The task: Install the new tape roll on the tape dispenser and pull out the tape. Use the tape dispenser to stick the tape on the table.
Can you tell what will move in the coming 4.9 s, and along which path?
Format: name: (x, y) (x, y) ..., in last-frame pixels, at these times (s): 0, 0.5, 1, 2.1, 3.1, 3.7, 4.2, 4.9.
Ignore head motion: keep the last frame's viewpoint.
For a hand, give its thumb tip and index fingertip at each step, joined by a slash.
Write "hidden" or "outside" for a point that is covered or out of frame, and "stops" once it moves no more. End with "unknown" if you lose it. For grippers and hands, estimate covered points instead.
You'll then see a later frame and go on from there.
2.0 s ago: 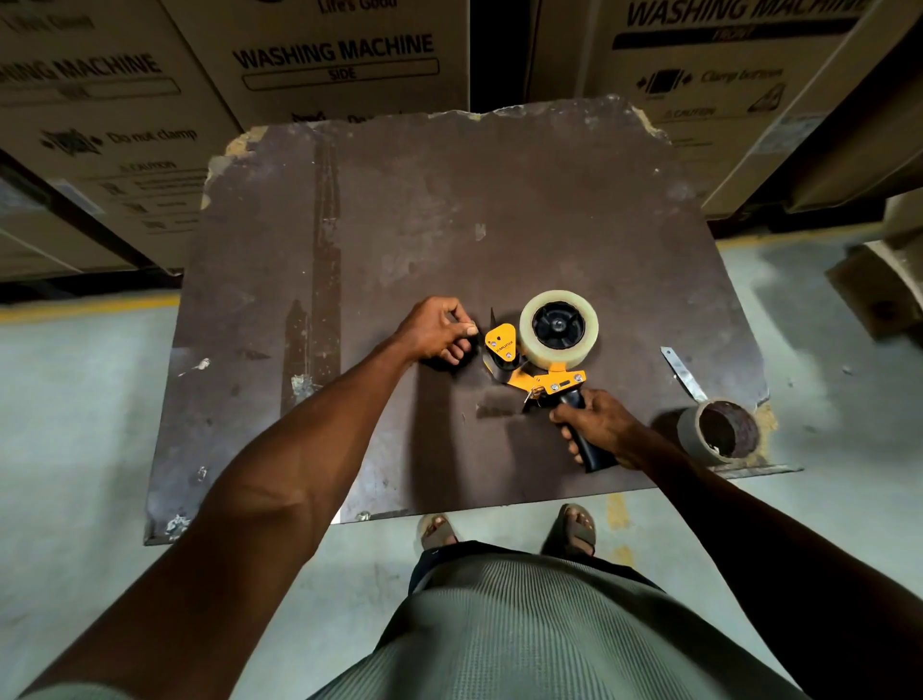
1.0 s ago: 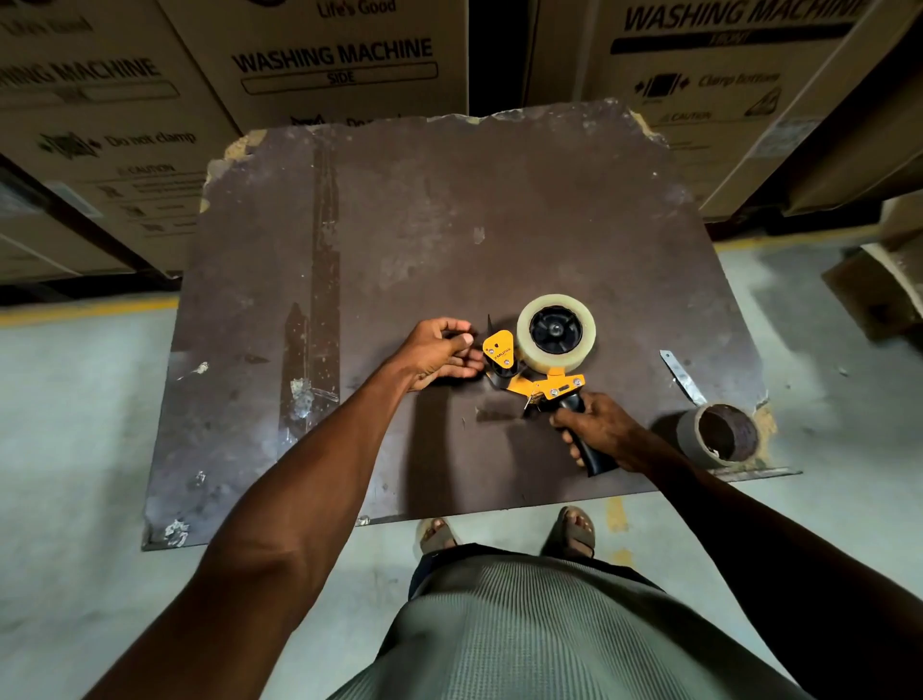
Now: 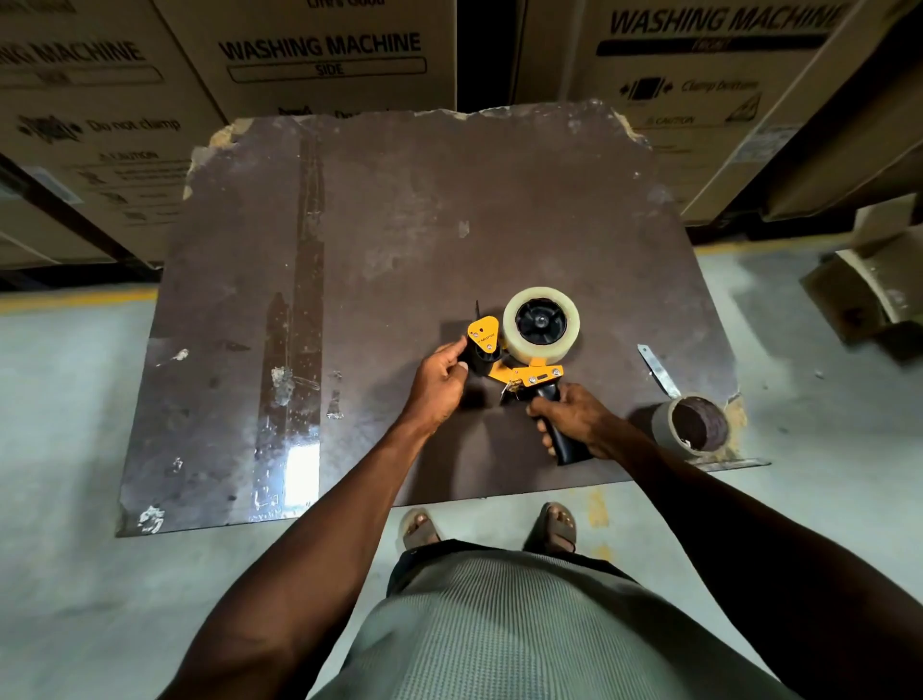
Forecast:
yellow and black tape dispenser with clear tape roll: (529, 362) (529, 364) (530, 364) (534, 364) (535, 364) (530, 391) (526, 419) (527, 458)
left hand: (460, 368)/(461, 342) (487, 349)/(464, 341) (486, 343)/(464, 335) (483, 348)/(472, 335) (480, 347)/(474, 335) (452, 327)/(468, 350) (466, 368)/(457, 371) (470, 406)/(452, 412)
right hand: (529, 411)/(537, 411) (529, 393)/(570, 404) (517, 394)/(512, 371) (500, 363)/(514, 379) (522, 404)/(528, 410) (514, 434)/(519, 444) (519, 459)/(533, 480) (534, 508)/(547, 523)

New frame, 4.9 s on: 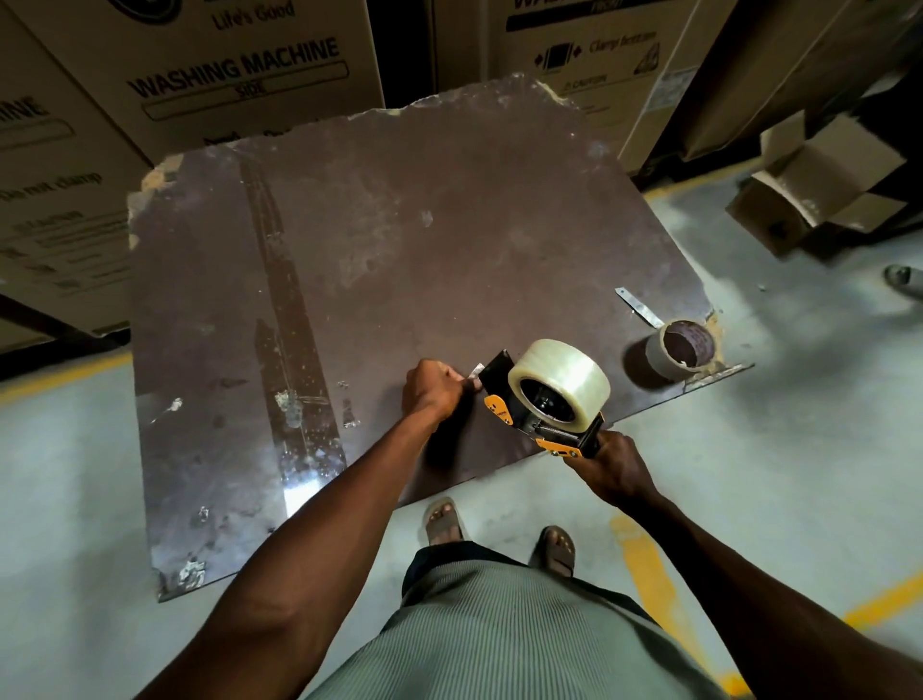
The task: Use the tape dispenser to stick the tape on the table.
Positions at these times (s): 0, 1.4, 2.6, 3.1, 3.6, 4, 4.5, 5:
yellow and black tape dispenser with clear tape roll: (547, 413) (580, 440) (611, 465) (627, 473) (638, 482) (642, 479) (626, 478) (620, 470)
left hand: (481, 380)/(465, 390) (524, 464)/(490, 366) (502, 456)/(526, 401) (504, 460)/(550, 408) (521, 453)/(553, 407) (525, 462)/(560, 413) (524, 470)/(560, 414) (521, 471)/(560, 413)
right hand: (565, 456)/(581, 466) (606, 485)/(615, 487) (642, 514)/(648, 510) (648, 523)/(654, 518) (662, 532)/(663, 525) (665, 527)/(669, 526) (657, 523)/(665, 525) (658, 514)/(666, 510)

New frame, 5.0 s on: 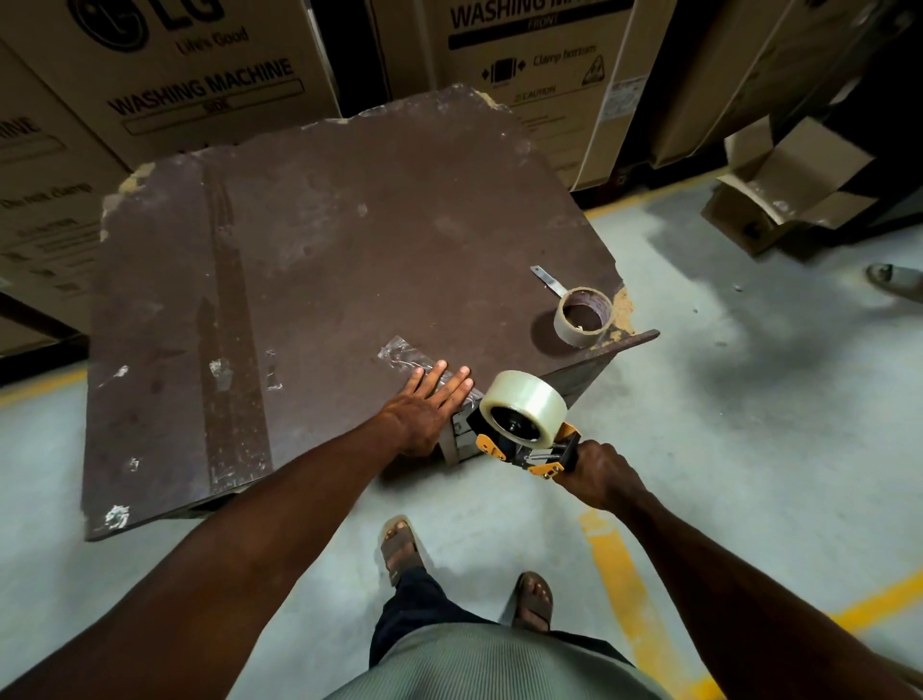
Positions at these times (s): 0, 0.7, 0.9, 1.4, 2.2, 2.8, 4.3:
yellow and black tape dispenser with clear tape roll: (521, 429) (512, 422) (510, 422) (513, 430) (625, 544) (600, 443) (392, 253)
left hand: (429, 431)/(466, 377) (421, 424)/(465, 376) (420, 422)/(467, 379) (421, 422)/(465, 377) (428, 424)/(464, 381) (425, 423)/(465, 380) (442, 433)/(446, 421)
right hand: (550, 468)/(565, 467) (553, 448)/(569, 442) (549, 452)/(565, 444) (565, 458)/(572, 446) (662, 579)/(671, 572) (623, 505)/(636, 523) (387, 299)/(388, 301)

